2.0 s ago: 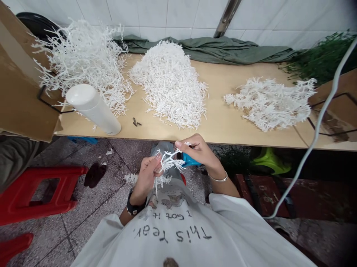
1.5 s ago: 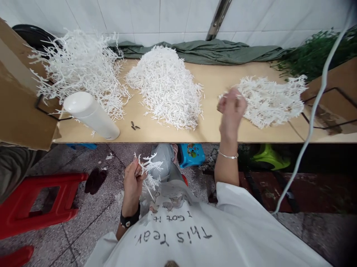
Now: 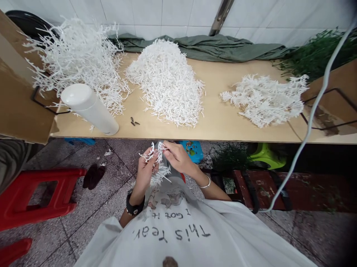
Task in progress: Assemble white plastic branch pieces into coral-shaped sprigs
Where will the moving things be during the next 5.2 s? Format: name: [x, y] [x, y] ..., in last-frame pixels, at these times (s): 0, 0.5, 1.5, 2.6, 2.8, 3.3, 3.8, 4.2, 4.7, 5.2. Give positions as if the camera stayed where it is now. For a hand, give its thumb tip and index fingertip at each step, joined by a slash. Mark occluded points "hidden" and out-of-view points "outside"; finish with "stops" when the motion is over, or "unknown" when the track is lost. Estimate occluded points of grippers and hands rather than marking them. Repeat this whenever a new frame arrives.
white plastic branch sprig: [158, 157] [164, 159] [169, 149] [156, 155] [156, 155] [156, 156] [153, 156] [145, 153] [152, 157] [165, 171]
left hand: [159, 153]/[157, 157] [164, 157]/[159, 168] [164, 153]/[164, 167] [152, 149]/[156, 159] [151, 149]/[155, 159] [149, 150]/[153, 160] [147, 150]/[152, 159] [141, 149]/[145, 157] [148, 153]/[152, 163] [152, 162]/[157, 172]
right hand: [160, 150]/[169, 154] [171, 138]/[182, 152] [181, 112]/[191, 135] [161, 150]/[165, 152] [163, 146]/[166, 153] [178, 125]/[181, 139] [191, 97]/[186, 93] [149, 146]/[155, 152] [159, 145]/[167, 152] [200, 128]/[199, 142]

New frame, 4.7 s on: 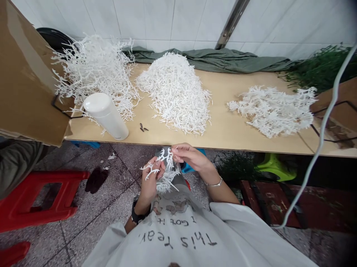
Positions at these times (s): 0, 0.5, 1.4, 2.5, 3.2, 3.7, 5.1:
white plastic branch sprig: [163, 163] [178, 178] [163, 165] [165, 184] [163, 156] [168, 159] [177, 154]
left hand: [159, 159]/[162, 169] [164, 169]/[168, 179] [162, 159]/[163, 171] [155, 175]/[161, 190] [158, 145]/[161, 158] [163, 144]/[159, 154] [161, 128]/[170, 121]
right hand: [172, 152]/[178, 160] [216, 138]/[212, 151] [164, 159]/[174, 165] [269, 97]/[248, 119] [169, 155]/[165, 154] [173, 157]/[174, 162] [186, 159]/[180, 149]

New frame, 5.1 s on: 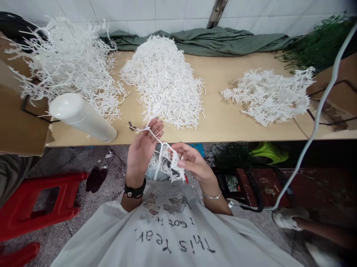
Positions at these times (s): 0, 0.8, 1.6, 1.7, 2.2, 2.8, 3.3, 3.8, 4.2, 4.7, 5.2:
white plastic branch sprig: [166, 157] [172, 174] [159, 158] [161, 157] [160, 163] [159, 185] [156, 169] [155, 171] [151, 171] [149, 165] [141, 173]
left hand: [148, 129]/[157, 121] [172, 177]/[174, 161] [155, 156]/[153, 158] [155, 156]/[152, 157] [164, 157]/[166, 163] [152, 191]/[154, 194] [161, 163]/[160, 177] [163, 170]/[158, 182] [153, 162]/[153, 172] [150, 158]/[153, 165] [125, 160]/[131, 171]
right hand: [176, 162]/[170, 151] [185, 173]/[174, 162] [178, 162]/[180, 150] [170, 159]/[173, 151] [162, 152]/[169, 157] [212, 128]/[205, 143] [187, 106]/[189, 96] [163, 155]/[168, 160] [180, 113]/[185, 101] [150, 165]/[163, 168] [225, 124]/[212, 141]

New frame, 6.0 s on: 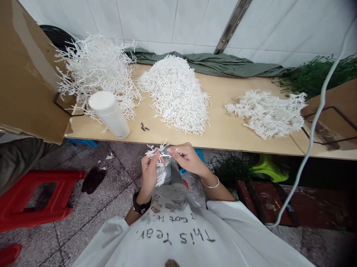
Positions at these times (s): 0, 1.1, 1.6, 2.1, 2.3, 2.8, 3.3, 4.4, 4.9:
white plastic branch sprig: [161, 158] [153, 158] [154, 159] [158, 157] [161, 161] [164, 155] [165, 155] [165, 161] [165, 161]
left hand: [159, 150]/[164, 164] [153, 150]/[157, 156] [153, 151]/[157, 150] [142, 147]/[161, 143] [140, 147]/[158, 143] [157, 153]/[160, 140] [161, 152]/[159, 155] [161, 156]/[158, 160] [161, 156]/[158, 161]
right hand: [164, 153]/[172, 163] [160, 162]/[171, 168] [203, 126]/[198, 124] [158, 157]/[150, 143] [158, 160]/[149, 149] [161, 159]/[160, 149] [169, 151]/[170, 154] [168, 156]/[166, 154] [169, 151]/[166, 157]

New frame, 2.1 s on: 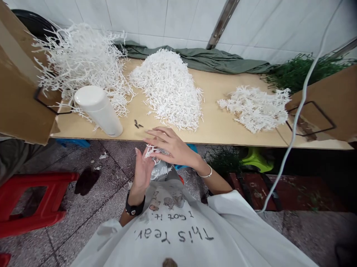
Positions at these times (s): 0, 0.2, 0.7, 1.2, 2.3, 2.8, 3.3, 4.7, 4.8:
white plastic branch sprig: [153, 156] [156, 160] [159, 153] [160, 153] [160, 159] [161, 159] [160, 158] [175, 172] [176, 172]
left hand: [136, 146]/[156, 141] [134, 145]/[153, 141] [152, 151]/[154, 138] [156, 150]/[154, 154] [156, 154]/[153, 159] [156, 155]/[153, 159] [154, 154]/[152, 160] [175, 165]/[167, 175] [175, 165]/[167, 175]
right hand: [153, 156]/[145, 142] [153, 158]/[143, 147] [156, 157]/[155, 148] [164, 149]/[165, 151] [163, 154]/[161, 151] [164, 149]/[161, 155] [159, 152]/[155, 147] [179, 152]/[192, 165] [180, 151]/[194, 163]

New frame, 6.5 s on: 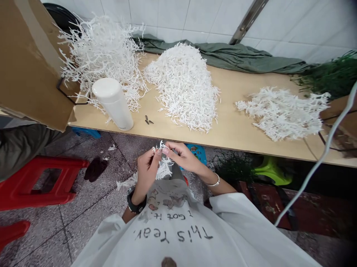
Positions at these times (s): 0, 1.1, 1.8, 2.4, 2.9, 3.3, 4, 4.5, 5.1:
white plastic branch sprig: [162, 161] [173, 175] [160, 166] [168, 171] [170, 190] [162, 185] [165, 160] [174, 189] [167, 166]
left hand: [159, 152]/[156, 163] [171, 158]/[166, 172] [153, 148]/[153, 162] [165, 156]/[161, 169] [166, 168]/[164, 181] [148, 158]/[148, 170] [159, 143]/[160, 155] [175, 157]/[165, 170] [161, 147]/[166, 155]
right hand: [163, 151]/[170, 157] [185, 141]/[197, 152] [197, 102]/[199, 97] [170, 150]/[178, 160] [183, 166]/[197, 170] [213, 144]/[218, 154] [171, 149]/[168, 143] [193, 167]/[198, 175] [200, 114]/[207, 105]

